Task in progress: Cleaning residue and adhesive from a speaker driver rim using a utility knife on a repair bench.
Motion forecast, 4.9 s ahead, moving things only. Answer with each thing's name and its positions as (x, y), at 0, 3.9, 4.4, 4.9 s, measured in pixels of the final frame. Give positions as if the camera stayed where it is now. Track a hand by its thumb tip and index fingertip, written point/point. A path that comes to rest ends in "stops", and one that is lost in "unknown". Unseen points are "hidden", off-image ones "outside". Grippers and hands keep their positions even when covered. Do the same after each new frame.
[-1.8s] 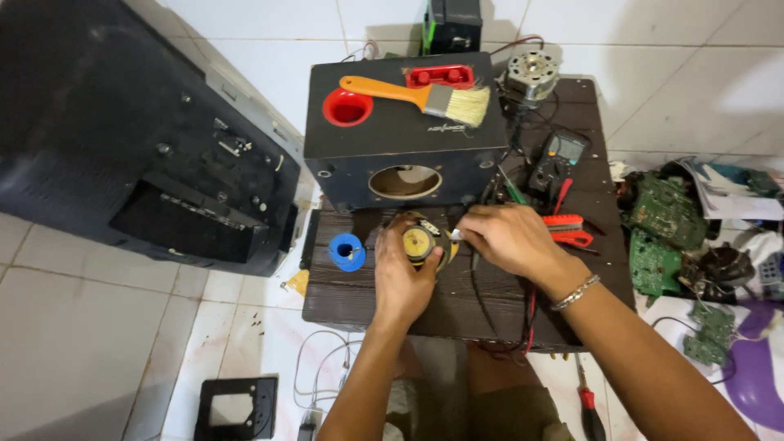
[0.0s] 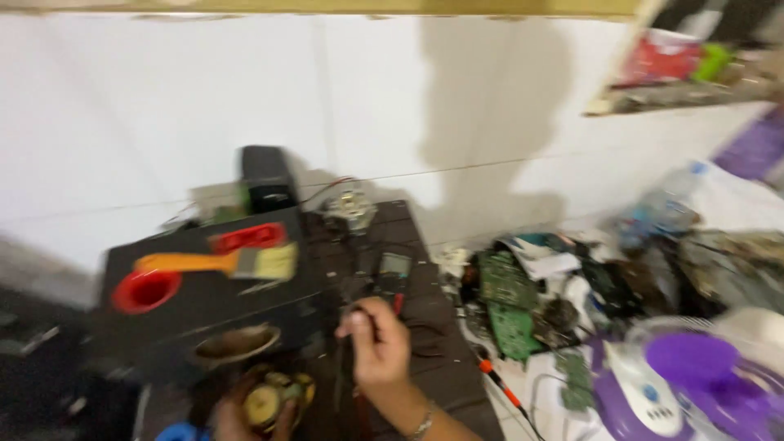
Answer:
red utility knife: (361, 349) (372, 294) (377, 331) (360, 334)
right hand: (356, 318)/(346, 319) (362, 278)/(365, 280) (371, 280)/(365, 293) (356, 292)/(351, 302)

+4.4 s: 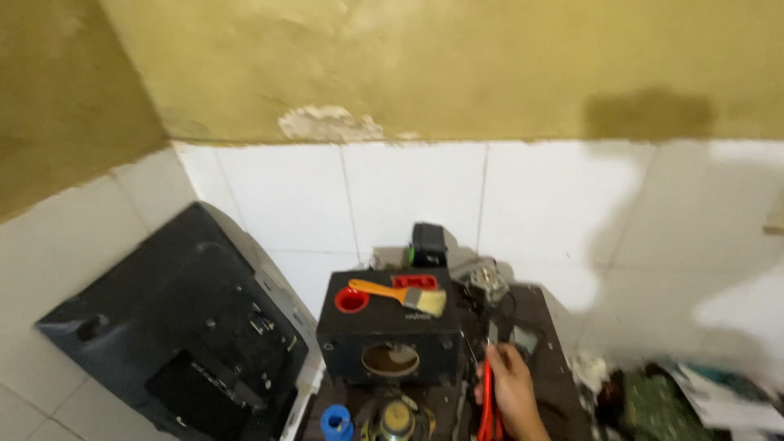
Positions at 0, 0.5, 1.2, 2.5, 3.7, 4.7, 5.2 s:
small round speaker driver with yellow metal rim: (397, 420) (388, 429) (387, 406) stops
red utility knife: (490, 392) (475, 390) (470, 384) (471, 400) (469, 414) stops
right hand: (489, 343)/(483, 355) (475, 350)/(470, 359) (470, 347)/(465, 348) (431, 391)/(432, 385) (424, 398)/(429, 394) (425, 397)/(427, 401) (421, 397)/(425, 399)

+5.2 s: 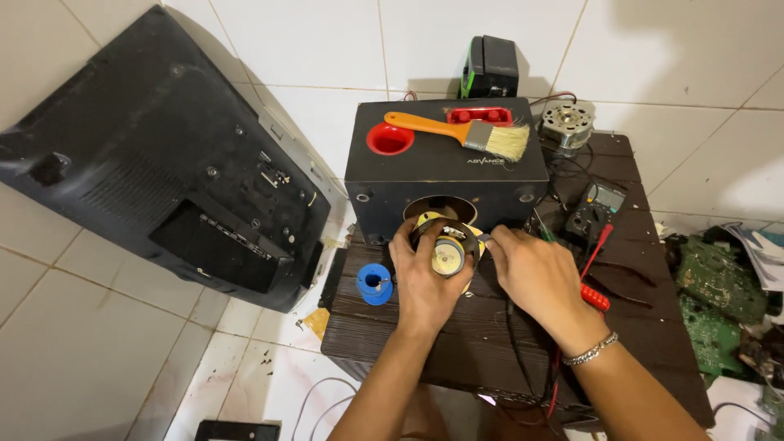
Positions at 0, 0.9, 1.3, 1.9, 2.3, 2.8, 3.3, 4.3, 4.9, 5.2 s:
red utility knife: (546, 272) (548, 272) (550, 272) (545, 270) (550, 272) (549, 272) (552, 271) (553, 266) (555, 262) (558, 261)

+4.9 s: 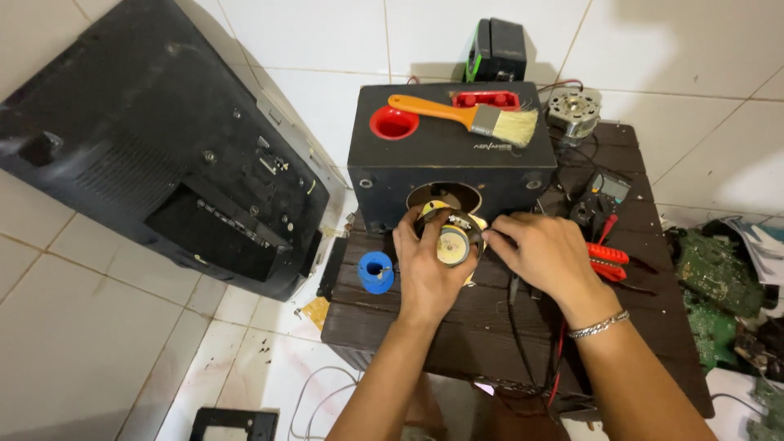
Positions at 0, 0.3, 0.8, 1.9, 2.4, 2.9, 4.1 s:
right hand: (488, 236)/(498, 240) (490, 246)/(504, 249) (501, 242)/(509, 247) (501, 235)/(501, 229) (503, 238)/(504, 233) (495, 228)/(498, 226) (504, 239)/(504, 235)

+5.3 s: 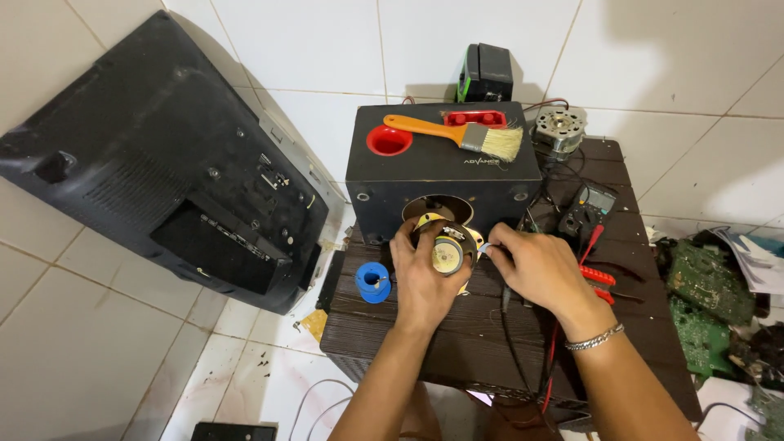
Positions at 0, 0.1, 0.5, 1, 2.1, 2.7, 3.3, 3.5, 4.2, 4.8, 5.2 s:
red utility knife: (549, 269) (549, 267) (553, 270) (550, 261) (550, 264) (549, 250) (555, 236) (572, 241) (566, 236) (549, 235) (536, 236)
left hand: (465, 259)/(442, 225) (465, 259)/(443, 225) (465, 259)/(443, 224) (465, 263)/(436, 221) (471, 270)/(453, 237) (478, 272)/(455, 232) (477, 273)/(395, 217) (476, 260)/(400, 212) (479, 249)/(415, 243) (488, 280)/(414, 238) (472, 262)/(408, 253)
right hand: (492, 254)/(496, 249) (490, 256)/(494, 248) (485, 261)/(495, 255) (498, 247)/(502, 228) (499, 250)/(501, 243) (510, 235)/(508, 222) (539, 223)/(536, 211) (590, 216)/(595, 211) (551, 226)/(554, 212) (535, 221)/(527, 218) (518, 230)/(507, 218)

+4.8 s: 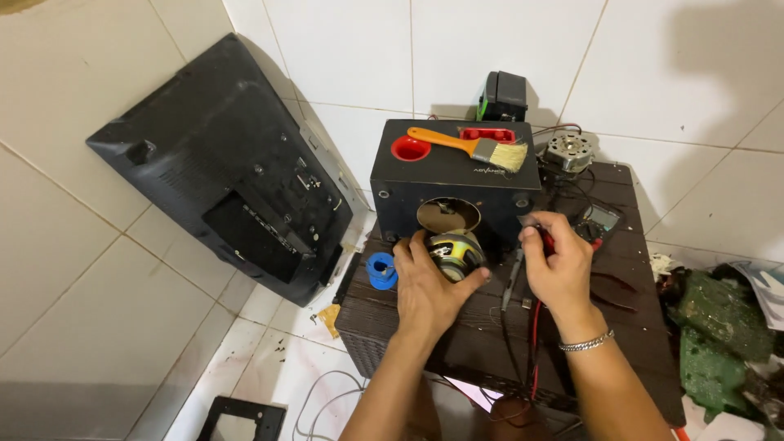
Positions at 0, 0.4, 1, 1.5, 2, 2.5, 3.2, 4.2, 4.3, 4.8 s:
small round speaker driver with yellow metal rim: (454, 256) (451, 260) (449, 266) (451, 276) (455, 280) (452, 275) stops
red utility knife: (544, 239) (531, 238) (531, 242) (561, 237) (573, 239) (526, 281) (528, 298) (522, 301) stops
left hand: (486, 275)/(424, 234) (474, 259)/(419, 249) (460, 252)/(418, 246) (472, 287)/(423, 261) (463, 290)/(447, 251) (459, 289)/(449, 249) (454, 290)/(451, 250) (453, 286)/(449, 247) stops
right hand: (532, 226)/(525, 223) (516, 232)/(507, 221) (516, 238)/(508, 228) (551, 225)/(542, 212) (563, 225)/(561, 210) (499, 281)/(495, 264) (494, 278)/(490, 259) (485, 279)/(479, 260) (484, 280)/(479, 265) (482, 281)/(479, 268)

